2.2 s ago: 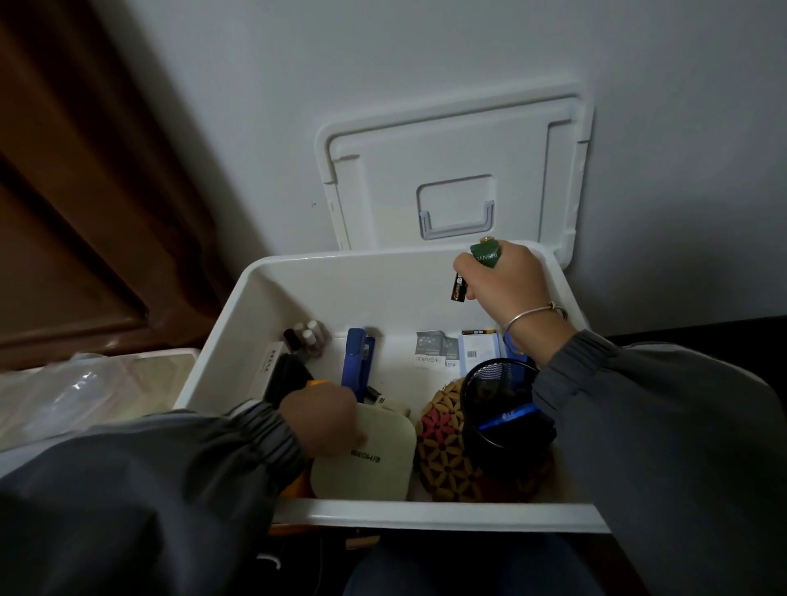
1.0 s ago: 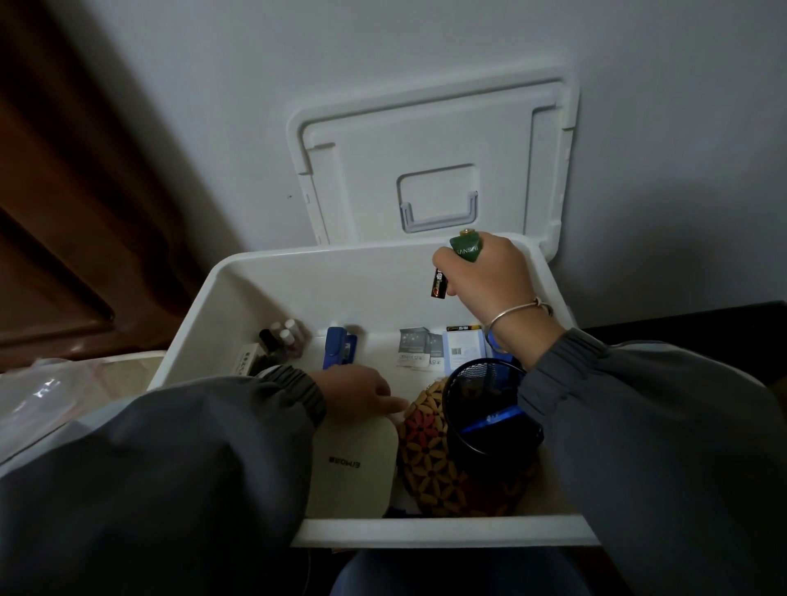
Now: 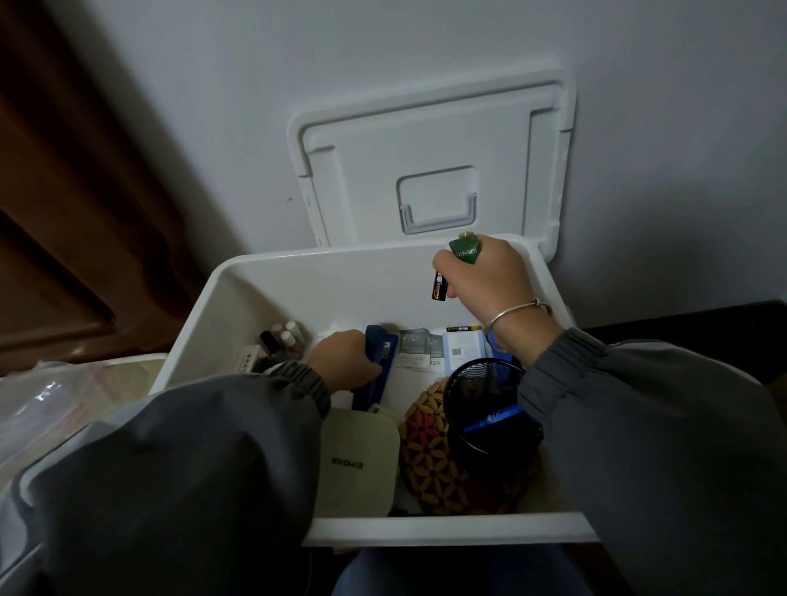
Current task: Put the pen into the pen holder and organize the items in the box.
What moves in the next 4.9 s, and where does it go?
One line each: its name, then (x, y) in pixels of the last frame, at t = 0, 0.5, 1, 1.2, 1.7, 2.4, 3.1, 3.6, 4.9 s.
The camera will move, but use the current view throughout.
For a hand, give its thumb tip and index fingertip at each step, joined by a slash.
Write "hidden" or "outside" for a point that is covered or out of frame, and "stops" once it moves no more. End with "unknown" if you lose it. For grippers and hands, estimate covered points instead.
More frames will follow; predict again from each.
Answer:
green tube and batteries bunch: (455, 261) (458, 259) (470, 254) (478, 249) (486, 245) (441, 320) (420, 352) (422, 363) (422, 363)
blue stapler: (376, 365) (362, 366) (362, 366) (360, 373) stops
black mesh pen holder with a blue pen: (492, 415) (492, 415) (492, 415) (492, 415) (491, 412) (317, 319) (309, 327) (311, 331) (322, 332)
left hand: (374, 364)/(359, 364) (360, 364)/(351, 369) (374, 358)/(349, 361) (374, 323)/(365, 311) (449, 390)/(453, 406) (272, 316)/(292, 324) (266, 325)/(282, 335) (268, 326)/(283, 333) (288, 332)/(302, 339)
right hand: (444, 258)/(450, 275) (449, 254)/(458, 274) (459, 247)/(461, 268) (466, 241)/(473, 262) (474, 236)/(475, 256) (425, 323)/(438, 332) (424, 358)/(432, 348) (407, 336)/(413, 319) (434, 244)/(437, 261)

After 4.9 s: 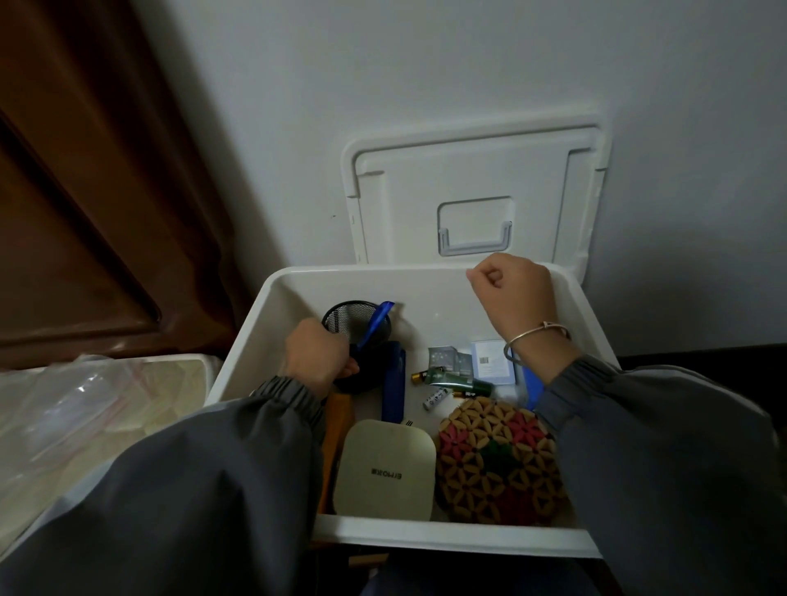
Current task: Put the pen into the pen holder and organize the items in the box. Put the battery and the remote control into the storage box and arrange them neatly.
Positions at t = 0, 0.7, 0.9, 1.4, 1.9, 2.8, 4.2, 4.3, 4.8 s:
pale green square case: (385, 472) (385, 472) (385, 472) (396, 475) (315, 316) (271, 305) (248, 307) stops
blue pen: hidden hidden hidden (432, 531) (432, 531) (403, 428) (363, 356) stops
cream remote control: hidden hidden hidden hidden (388, 471) (388, 471) (376, 491) (377, 493) (422, 374)
left hand: (329, 342)/(343, 350) (378, 331)/(372, 323) (421, 429)/(416, 399) (420, 451)/(411, 428) (291, 296)/(284, 290) (234, 283)/(235, 290) (217, 284)/(215, 294) stops
right hand: (478, 268)/(479, 284) (559, 282)/(589, 254) (552, 303)/(564, 287) (562, 301)/(569, 279) (471, 323)/(474, 285) (389, 400)/(396, 392) (393, 488)/(368, 454) (391, 487)/(369, 459) (428, 402)/(425, 369)

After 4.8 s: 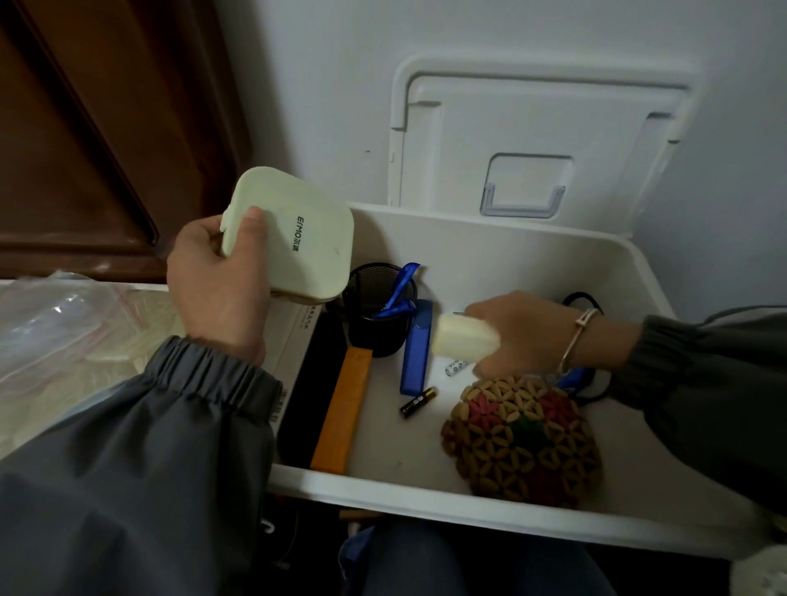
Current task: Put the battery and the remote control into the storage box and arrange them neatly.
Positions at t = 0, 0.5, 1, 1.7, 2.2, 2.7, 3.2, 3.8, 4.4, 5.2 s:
green tube and batteries bunch: (476, 351) (476, 351) (476, 351) (476, 351) (476, 351) (476, 351) (476, 351) (495, 360) (468, 331) (464, 322)
pale green square case: (291, 234) (298, 235) (306, 240) (344, 265) (383, 421) (383, 439) stops
cream remote control: (465, 337) (486, 321) (438, 358) (484, 336) (495, 308) (505, 281) (552, 218) stops
left hand: (254, 200)/(243, 212) (259, 198)/(249, 212) (272, 200)/(262, 216) (315, 225)/(306, 228) (412, 376)/(393, 385) (397, 397)/(386, 372) (494, 364)/(488, 326) (468, 358)/(474, 335) (482, 341)/(486, 343) (488, 298)/(496, 337)
right hand: (468, 367)/(463, 332) (491, 345)/(491, 318) (442, 390)/(438, 353) (459, 325)/(469, 322) (467, 296)/(476, 290) (478, 271)/(480, 262) (543, 187)/(544, 198) (541, 188)/(545, 202) stops

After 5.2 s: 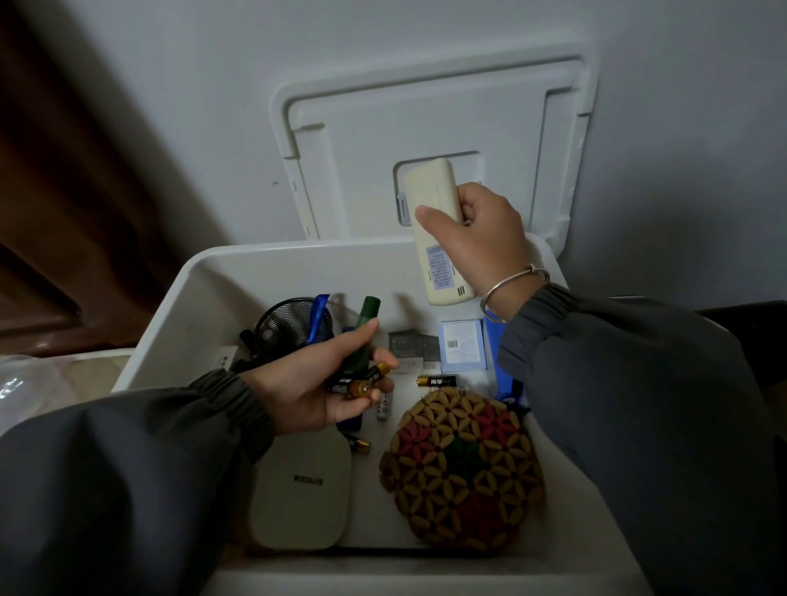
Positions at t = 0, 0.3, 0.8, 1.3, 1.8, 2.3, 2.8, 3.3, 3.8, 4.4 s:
green tube and batteries bunch: (360, 356) (373, 383) (387, 438) (390, 465) (397, 390) (403, 375) (409, 373) (283, 298) (314, 294) (326, 287)
cream remote control: (440, 231) (440, 232) (440, 231) (439, 230) (439, 230) (438, 231) (439, 230) (409, 310) (393, 375) (376, 373)
black and gold battery: (357, 444) (357, 444) (363, 441) (370, 438) (375, 436) (388, 425) (389, 420) hidden hidden hidden
white battery: (384, 404) (384, 404) (384, 404) (384, 404) hidden hidden hidden (295, 323) (278, 325) (272, 326)
left hand: (386, 325)/(401, 365) (399, 366)/(397, 397) (368, 420)/(367, 416) (366, 436)/(370, 423) (386, 403)/(374, 397) (384, 386)/(377, 386) (388, 377)/(383, 378) (297, 301)/(299, 324) (292, 299)/(290, 323) (292, 296)/(293, 320)
right hand: (423, 202)/(440, 214) (422, 203)/(440, 213) (423, 202)/(439, 213) (425, 200)/(439, 212) (422, 201)/(436, 209) (422, 201)/(437, 211) (423, 200)/(437, 211) (380, 291)/(395, 287) (374, 357)/(393, 350) (401, 346)/(397, 328)

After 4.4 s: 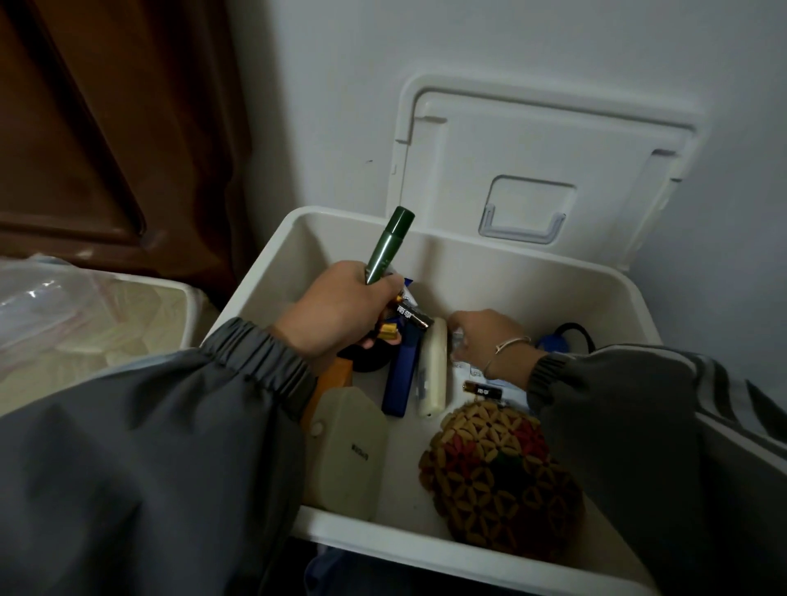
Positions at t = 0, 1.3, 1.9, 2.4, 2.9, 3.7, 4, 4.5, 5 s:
green tube and batteries bunch: (389, 273) (383, 268) (383, 269) (384, 267) (383, 267) (385, 272) (411, 301) (485, 333) (483, 339)
silver sachets: (460, 344) (494, 376) stops
left hand: (401, 272)/(399, 294) (392, 267)/(395, 288) (392, 269)/(390, 292) (391, 266)/(389, 290) (391, 264)/(388, 290) (393, 269)/(393, 291) (421, 303)/(415, 328) (475, 346)/(460, 357) (483, 356)/(467, 346)
right hand: (453, 347)/(450, 330) (444, 331)/(479, 343) (406, 360)/(434, 378) (428, 353)/(454, 370) (416, 356)/(439, 370) (478, 301)/(502, 306) (607, 327)/(639, 282) (622, 320)/(627, 294) (626, 318)/(633, 279)

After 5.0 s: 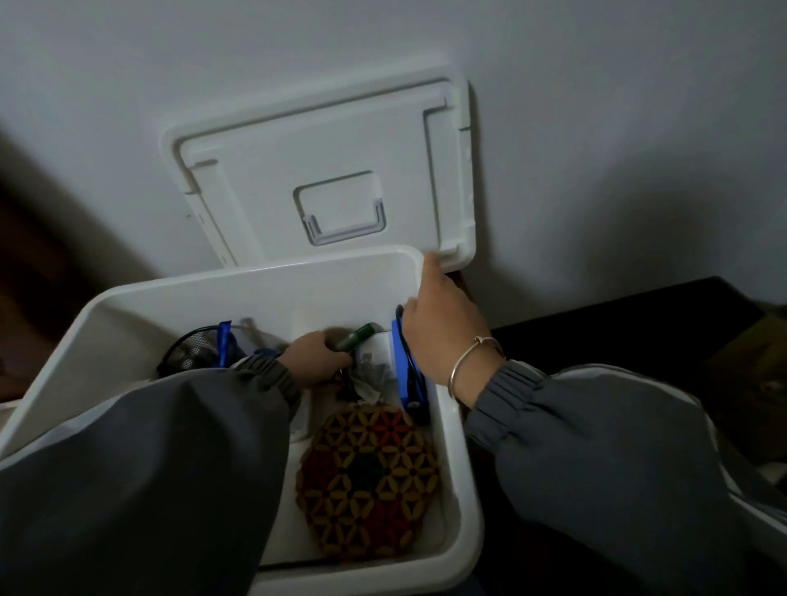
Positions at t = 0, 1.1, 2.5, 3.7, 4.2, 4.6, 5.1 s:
green tube and batteries bunch: (350, 342) (337, 368) stops
pale green square case: hidden (221, 498) (174, 446) (114, 365) (117, 367) (110, 370) (88, 357)
black and gold battery: hidden hidden hidden (183, 567) (206, 568) (183, 568) (312, 364)
long orange box: (147, 452) (147, 452) (147, 452) (147, 452) (181, 487) (172, 488) (172, 488)
left hand: (350, 359)/(341, 353) (230, 461)/(204, 424) (167, 404)/(176, 399) (101, 337)/(109, 346) (106, 338)/(117, 343) (105, 338)/(111, 345) (82, 328)/(92, 329)
right hand: (414, 290)/(420, 248) (415, 294)/(410, 267) (411, 294)/(421, 265) (193, 550)/(200, 523) (216, 559)/(228, 538) (192, 564)/(225, 565) (329, 361)/(340, 366)

